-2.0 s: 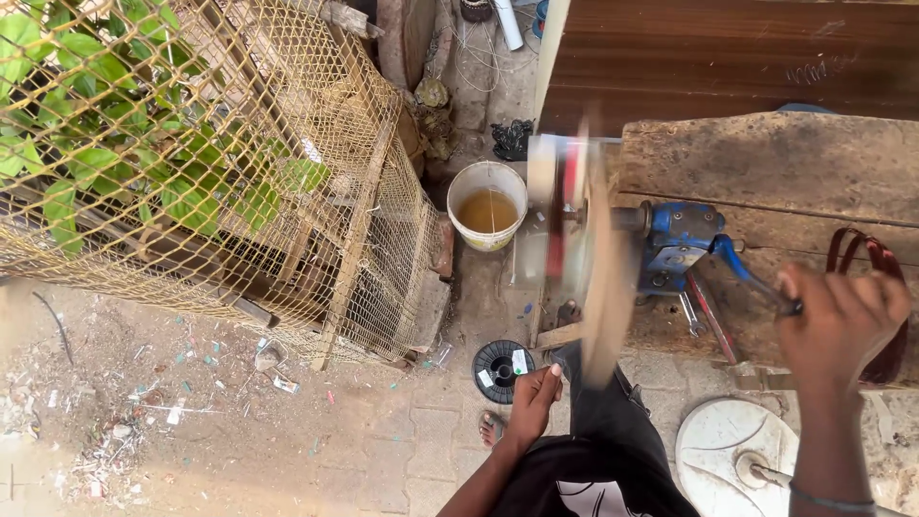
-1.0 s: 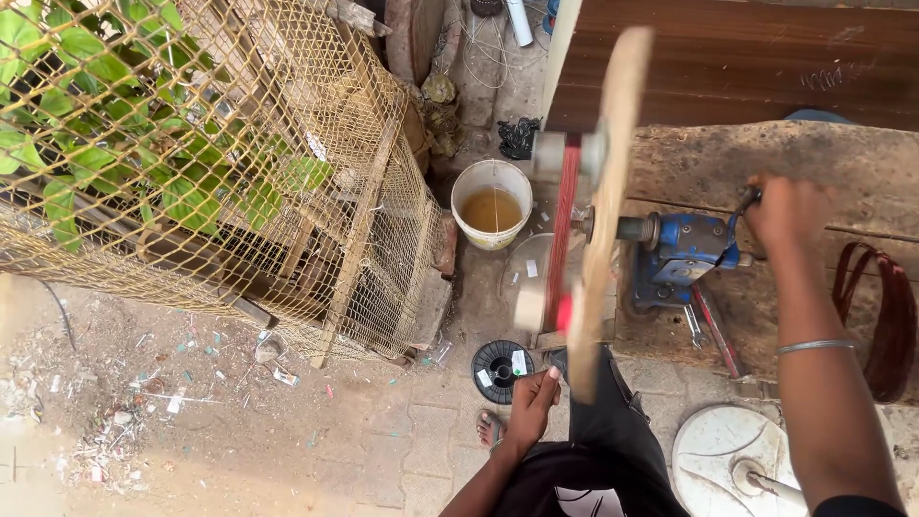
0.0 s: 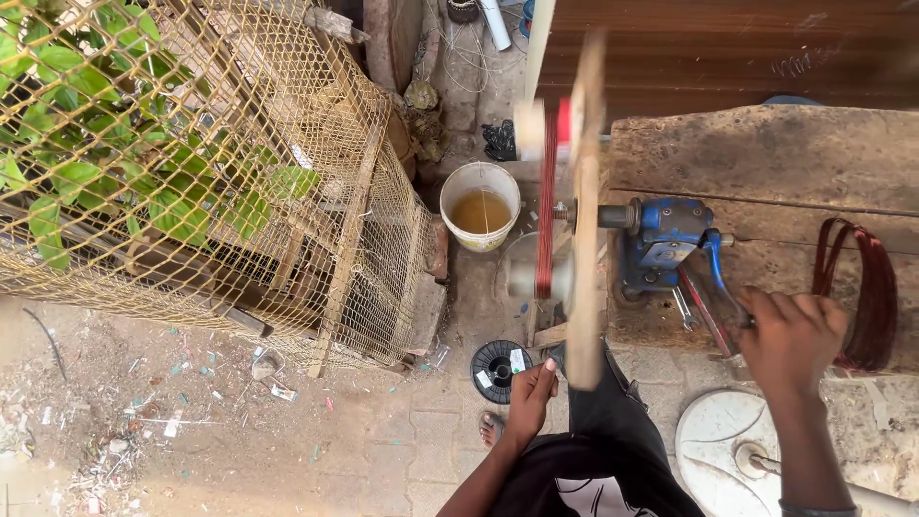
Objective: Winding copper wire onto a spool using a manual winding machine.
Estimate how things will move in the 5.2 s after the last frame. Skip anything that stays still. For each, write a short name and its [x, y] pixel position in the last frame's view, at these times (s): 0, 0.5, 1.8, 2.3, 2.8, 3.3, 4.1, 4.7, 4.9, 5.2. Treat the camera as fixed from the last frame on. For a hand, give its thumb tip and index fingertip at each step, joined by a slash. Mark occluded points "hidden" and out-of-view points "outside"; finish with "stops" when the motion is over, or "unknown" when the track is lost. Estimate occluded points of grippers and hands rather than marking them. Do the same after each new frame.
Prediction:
blue crank handle with black grip: [722, 284] [755, 239] [718, 247] [724, 279] [760, 245] [739, 194] [715, 249] [737, 272] [755, 253] [745, 209]
wooden winding arm with two spools: [586, 213] [612, 165] [613, 159] [592, 204] [595, 237] [622, 164] [594, 212] [600, 178] [606, 172] [589, 240]
copper wire winding: [547, 208] [551, 213] [557, 193] [550, 202] [552, 216] [559, 206] [552, 206] [554, 194] [553, 207] [543, 218]
right hand: [753, 319]/[750, 300] [804, 223]/[796, 215] [709, 271]/[726, 275] [752, 314]/[750, 303] [803, 236]/[807, 220] [770, 159]/[773, 153] [707, 281]/[723, 276] [780, 284]/[778, 283] [801, 253]/[795, 244] [786, 177]/[790, 171]

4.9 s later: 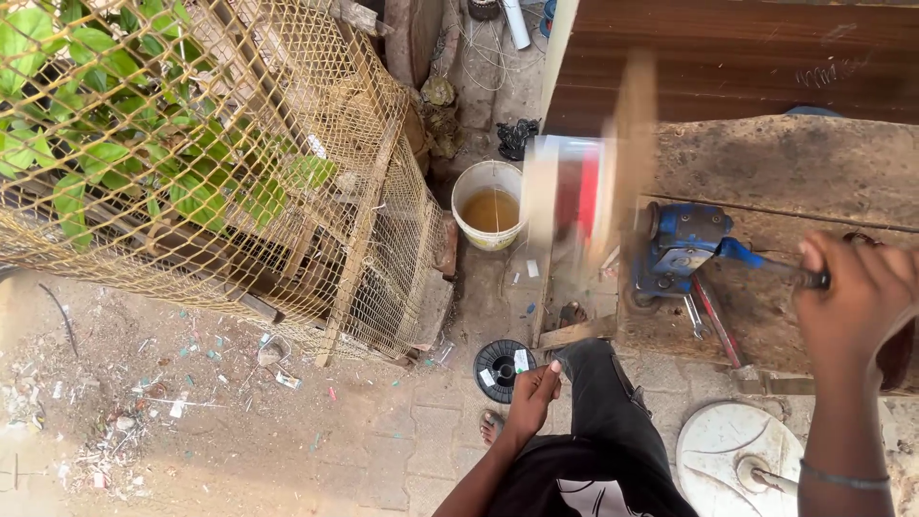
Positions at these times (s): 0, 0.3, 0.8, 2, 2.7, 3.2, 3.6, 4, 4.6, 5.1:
blue crank handle with black grip: [771, 264] [762, 219] [734, 211] [731, 283] [746, 204] [723, 245] [714, 266] [732, 293] [758, 226] [719, 206]
wooden winding arm with two spools: [623, 175] [602, 243] [627, 166] [585, 185] [590, 241] [592, 215] [593, 200] [606, 171] [592, 204] [573, 211]
copper wire winding: [567, 208] [556, 219] [566, 204] [539, 194] [550, 220] [553, 230] [551, 221] [550, 206] [549, 201] [535, 208]
left hand: [555, 364]/[553, 397] [555, 364]/[553, 396] [555, 362]/[552, 395] [552, 366]/[545, 397] [552, 364]/[546, 398] [550, 363]/[544, 395] [549, 363]/[545, 396] [549, 363]/[545, 396] [548, 365]/[541, 397] [545, 363]/[530, 395]
right hand: [818, 266]/[813, 256] [807, 189]/[811, 183] [738, 184]/[759, 175] [771, 285]/[780, 287] [767, 170]/[791, 160] [720, 247]/[731, 207] [719, 306]/[724, 287] [769, 315]/[769, 309] [803, 186]/[814, 183] [720, 192]/[759, 155]

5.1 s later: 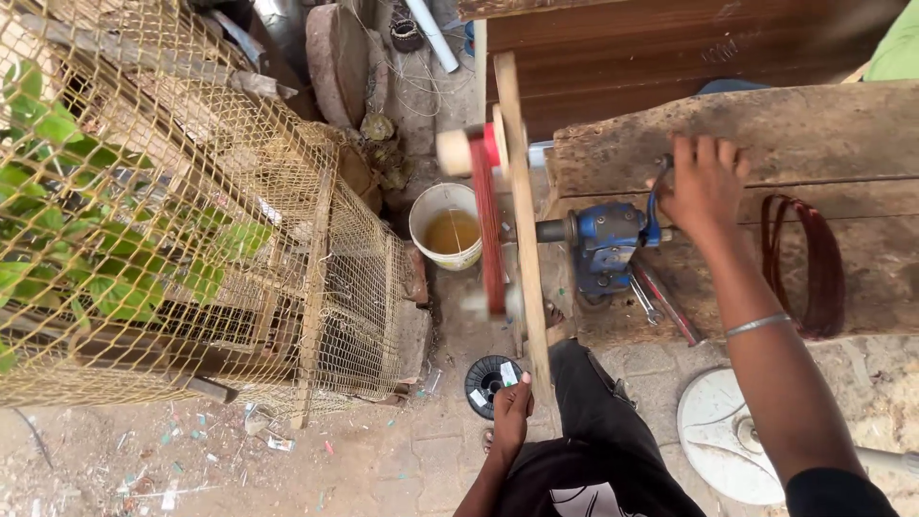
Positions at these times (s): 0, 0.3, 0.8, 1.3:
blue crank handle with black grip: [653, 195] [660, 216] [656, 237] [690, 244]
wooden winding arm with two spools: [523, 224] [539, 254] [541, 202] [529, 217]
copper wire winding: [487, 227] [491, 247] [490, 231] [496, 233]
left hand: [526, 377]/[518, 411] [524, 375]/[515, 408] [518, 337]/[514, 374] [522, 360]/[526, 400]
right hand: [653, 181]/[680, 141] [659, 224]/[668, 174] [651, 251]/[660, 226] [557, 164]/[573, 136]

